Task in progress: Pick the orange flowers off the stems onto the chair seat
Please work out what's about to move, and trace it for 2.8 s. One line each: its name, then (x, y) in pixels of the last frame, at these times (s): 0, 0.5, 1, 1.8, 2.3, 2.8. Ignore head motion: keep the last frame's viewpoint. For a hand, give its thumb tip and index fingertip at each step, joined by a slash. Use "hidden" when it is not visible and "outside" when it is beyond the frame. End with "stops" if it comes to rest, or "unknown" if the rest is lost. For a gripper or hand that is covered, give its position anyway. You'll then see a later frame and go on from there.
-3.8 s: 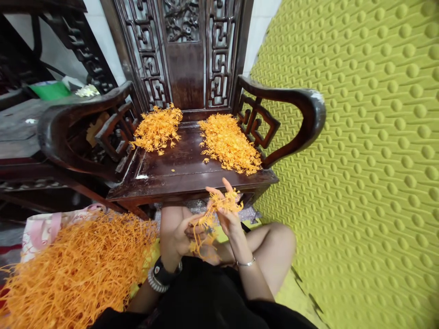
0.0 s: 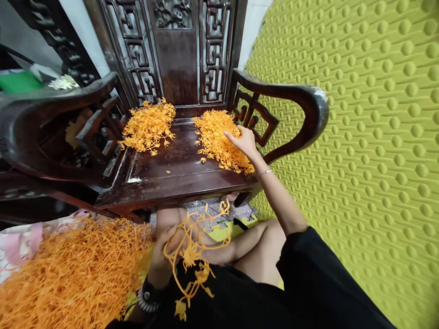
orange flower sprig: hidden hidden (196, 198) (215, 205) (233, 229) (220, 215)
right hand: (223, 132)/(233, 136) (224, 149)/(231, 122) (251, 174)/(229, 165) (231, 188)/(230, 190) (283, 189)/(270, 218) (292, 214)/(252, 208)

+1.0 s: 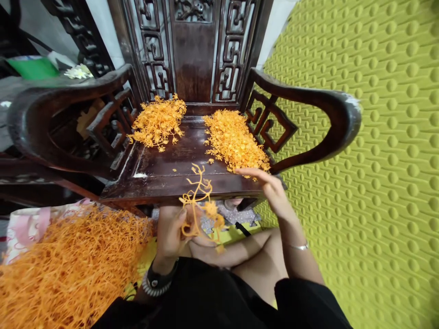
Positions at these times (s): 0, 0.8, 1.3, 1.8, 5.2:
orange flower sprig: (202, 203) (221, 212) (240, 241) (226, 224) hidden
left hand: (185, 209)/(195, 223) (203, 219)/(211, 232) (218, 242)/(207, 272) (194, 232)/(195, 263) (170, 109)/(146, 89)
right hand: (264, 184)/(240, 171) (240, 196)/(238, 198) (302, 206)/(282, 235) (311, 237)/(262, 221) (126, 0)/(127, 30)

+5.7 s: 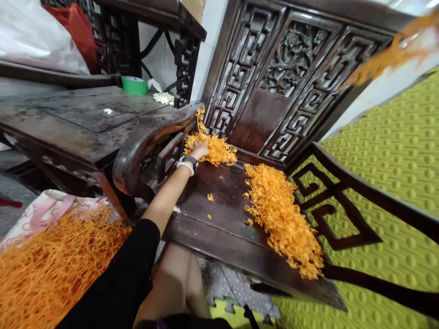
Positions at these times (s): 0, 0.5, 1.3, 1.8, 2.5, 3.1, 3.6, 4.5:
long orange flower sprig: (271, 176) (359, 302) outside outside outside outside outside outside
left hand: (210, 150)/(207, 145) (231, 203)/(218, 188) (261, 246)/(236, 212) (311, 244)/(297, 206) outside outside outside outside

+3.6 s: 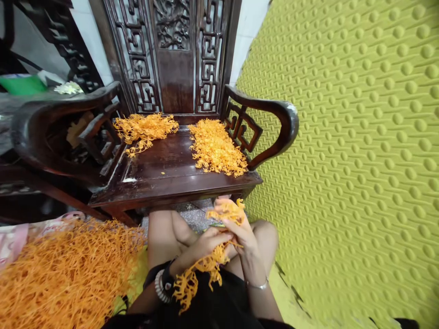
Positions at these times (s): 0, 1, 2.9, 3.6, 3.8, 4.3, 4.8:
long orange flower sprig: (213, 254) (187, 279) (184, 256) (165, 260) (154, 259) (164, 232) (182, 237)
handful of orange flowers: hidden hidden (255, 186) (217, 213) (286, 169) (215, 136) hidden
left hand: (235, 233)/(232, 247) (220, 256)/(205, 284) (199, 224)/(202, 243) (198, 228)/(191, 248) (173, 225)/(165, 247) (172, 207)/(177, 226) (199, 200)/(195, 217)

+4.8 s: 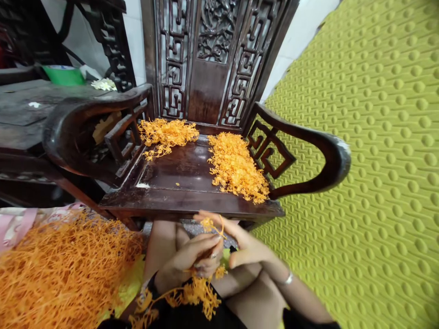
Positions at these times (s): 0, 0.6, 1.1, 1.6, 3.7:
long orange flower sprig: (195, 285) (198, 306) (200, 265) (231, 280) (220, 267)
left hand: (218, 236)/(211, 255) (221, 253)/(210, 270) (193, 205)/(191, 214) (223, 220)/(222, 217) (213, 220)/(209, 246)
right hand: (223, 248)/(205, 212) (278, 205)/(263, 229) (234, 160)/(239, 162) (237, 232)/(222, 233) (219, 230)/(211, 211)

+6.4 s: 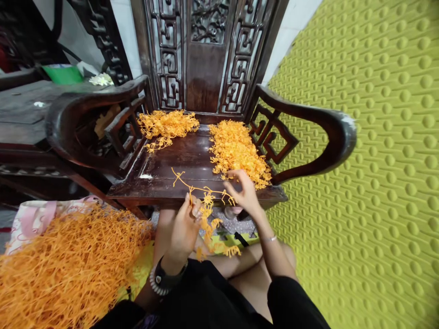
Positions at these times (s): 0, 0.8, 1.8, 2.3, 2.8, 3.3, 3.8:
long orange flower sprig: (209, 219) (199, 240) (204, 261) (207, 257) (203, 243) (207, 224) (215, 227)
left hand: (192, 197)/(195, 205) (205, 217)/(202, 235) (212, 240)/(206, 268) (213, 239)/(204, 267) (193, 224)/(195, 223) (193, 210)/(194, 205) (210, 221)/(211, 224)
right hand: (228, 183)/(228, 177) (194, 206)/(194, 203) (256, 190)/(244, 215) (276, 182)/(261, 210) (248, 150)/(241, 155) (214, 219)/(224, 191) (224, 217)/(221, 217)

